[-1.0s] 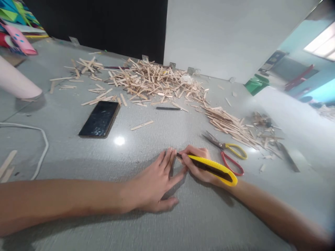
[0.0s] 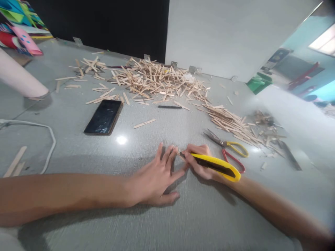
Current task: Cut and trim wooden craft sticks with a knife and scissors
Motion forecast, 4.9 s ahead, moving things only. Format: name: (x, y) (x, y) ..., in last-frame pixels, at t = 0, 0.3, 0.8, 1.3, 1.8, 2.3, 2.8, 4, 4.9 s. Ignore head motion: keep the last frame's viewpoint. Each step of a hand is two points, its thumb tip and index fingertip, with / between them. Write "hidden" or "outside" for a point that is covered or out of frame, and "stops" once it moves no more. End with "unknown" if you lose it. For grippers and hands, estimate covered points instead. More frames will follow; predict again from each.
yellow utility knife: (214, 164) (216, 164) (231, 161) (202, 152) (212, 160) (205, 161) (205, 164) (204, 165) (204, 159)
wooden craft stick: (182, 158) (183, 157) (177, 133) (184, 137) (181, 154) (183, 159) (182, 158) stops
left hand: (179, 196)/(189, 165) (178, 190)/(189, 164) (174, 134)/(170, 147) (173, 141)/(175, 147) (177, 149)/(174, 155) (179, 155)/(172, 163) (178, 154)/(172, 163) (180, 154)/(173, 163) (178, 154)/(168, 164)
right hand: (185, 154)/(191, 163) (188, 153)/(186, 157) (199, 146)/(192, 148) (207, 143)/(214, 138) (205, 161)/(192, 150) (202, 160)/(197, 156) (200, 163)/(201, 165) (199, 164)/(200, 164) (199, 156)/(204, 162)

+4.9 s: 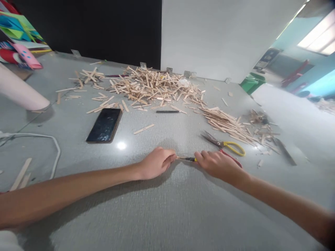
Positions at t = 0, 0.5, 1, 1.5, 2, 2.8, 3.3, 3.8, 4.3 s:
yellow utility knife: (202, 160) (202, 160) (203, 160) (198, 168) (197, 169) (200, 165) (196, 168) (194, 171) (200, 164)
wooden craft stick: (181, 158) (181, 157) (181, 152) stops
left hand: (177, 157)/(168, 167) (177, 156)/(169, 167) (177, 155)/(174, 162) (172, 156)/(171, 162) (171, 157)/(170, 164) (170, 159)/(172, 164) stops
right hand: (197, 158)/(202, 163) (196, 159)/(200, 164) (206, 157)/(202, 156) (204, 164)/(202, 169) (203, 166)/(200, 172) (205, 163)/(202, 167) (202, 164)/(199, 169) (194, 168)/(195, 172) (204, 164)/(201, 168)

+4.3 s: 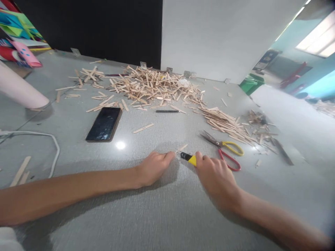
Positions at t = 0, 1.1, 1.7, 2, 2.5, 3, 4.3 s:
yellow utility knife: (199, 163) (200, 170) (196, 169) (208, 154) (217, 152) (220, 154) (201, 163)
wooden craft stick: (179, 151) (181, 155) (180, 151) (179, 147) (193, 160) (194, 162) (181, 157)
left hand: (168, 159)/(170, 163) (170, 160)/(171, 166) (173, 155)/(170, 161) (178, 150)/(177, 159) (187, 163)/(187, 176) (186, 164)/(188, 171) (175, 157)/(169, 166)
right hand: (204, 164)/(200, 167) (208, 168)/(201, 173) (196, 170)/(197, 174) (198, 153)/(206, 163) (201, 151)/(206, 156) (203, 153)/(202, 162) (197, 161)/(201, 164)

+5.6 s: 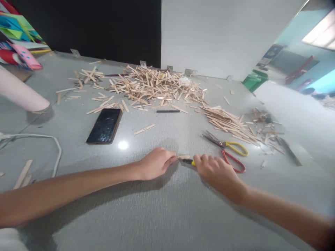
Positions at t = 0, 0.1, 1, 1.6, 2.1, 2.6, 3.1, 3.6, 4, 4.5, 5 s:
yellow utility knife: (203, 165) (205, 169) (203, 173) (204, 164) (205, 166) (208, 157) (206, 159) (206, 162) (205, 161) (209, 159) (206, 157)
wooden craft stick: (181, 158) (182, 159) (180, 156) (180, 155) (179, 155) (180, 152) (180, 152) (175, 156) (175, 158) (181, 152) (179, 151)
left hand: (176, 158)/(168, 167) (175, 158)/(168, 167) (176, 156)/(169, 167) (176, 157)/(171, 166) (175, 157)/(171, 166) (178, 156)/(182, 153) (177, 158)/(187, 152) (179, 150)/(178, 156) (176, 149)/(175, 153) (179, 159)/(184, 156) (178, 161)/(183, 156)
right hand: (204, 161)/(202, 167) (205, 162)/(204, 169) (204, 166)/(202, 175) (201, 160)/(201, 167) (200, 161)/(200, 168) (205, 153)/(203, 160) (201, 155)/(201, 161) (203, 157)/(200, 159) (201, 158)/(198, 159) (204, 153)/(202, 161) (202, 153)/(199, 161)

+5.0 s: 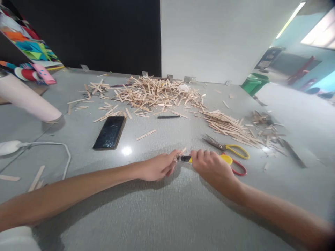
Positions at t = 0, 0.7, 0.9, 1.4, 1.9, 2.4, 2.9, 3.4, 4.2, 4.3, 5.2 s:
yellow utility knife: (203, 160) (204, 164) (206, 165) (223, 168) (212, 170) stops
wooden craft stick: (180, 155) (180, 154) (181, 155) (177, 151) (183, 140) (179, 128) (199, 146) (197, 161) (202, 171) (202, 169) (202, 165)
scissors with red and yellow handles: (223, 148) (223, 148) (223, 148) (223, 148) (224, 149) (233, 141) (201, 183) (205, 195) (205, 198) (204, 197) (204, 195)
left hand: (178, 164)/(183, 160) (178, 159)/(183, 161) (179, 159)/(182, 165) (177, 156)/(182, 156) (178, 142)/(173, 147) (175, 138)/(177, 151) (189, 152)/(186, 168) (192, 170)/(192, 189) (194, 183)/(189, 205) (194, 182)/(188, 204) (196, 176)/(186, 199)
right hand: (202, 157)/(199, 164) (205, 160)/(200, 165) (206, 162)/(200, 165) (220, 162)/(213, 167) (232, 155)/(229, 156) (220, 140)/(227, 147) (202, 203)/(179, 181) (204, 228)/(180, 180) (196, 208)/(188, 199) (195, 208)/(190, 204) (195, 204)/(192, 205)

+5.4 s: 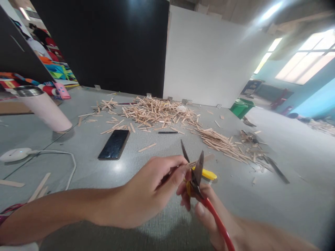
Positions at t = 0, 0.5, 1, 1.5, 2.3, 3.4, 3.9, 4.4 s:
wooden craft stick: (195, 164) (197, 169) (196, 169) (193, 166) (192, 164) (194, 175) (193, 167) (180, 150)
scissors with red and yellow handles: (196, 188) (197, 190) (196, 188) (195, 186) (194, 185) (222, 168) (214, 162) (203, 190)
left hand: (192, 166)/(188, 188) (193, 172)/(195, 196) (192, 172)/(189, 194) (189, 172)/(186, 191) (190, 168)/(188, 187) (192, 180)/(194, 191) (186, 171)/(190, 180) (178, 153)/(183, 155)
right hand: (195, 208)/(181, 200) (196, 210)/(182, 197) (194, 203)/(185, 205) (190, 201)/(191, 209) (192, 200)/(184, 205) (199, 168)/(199, 179) (202, 167)/(196, 175) (199, 208)/(208, 213)

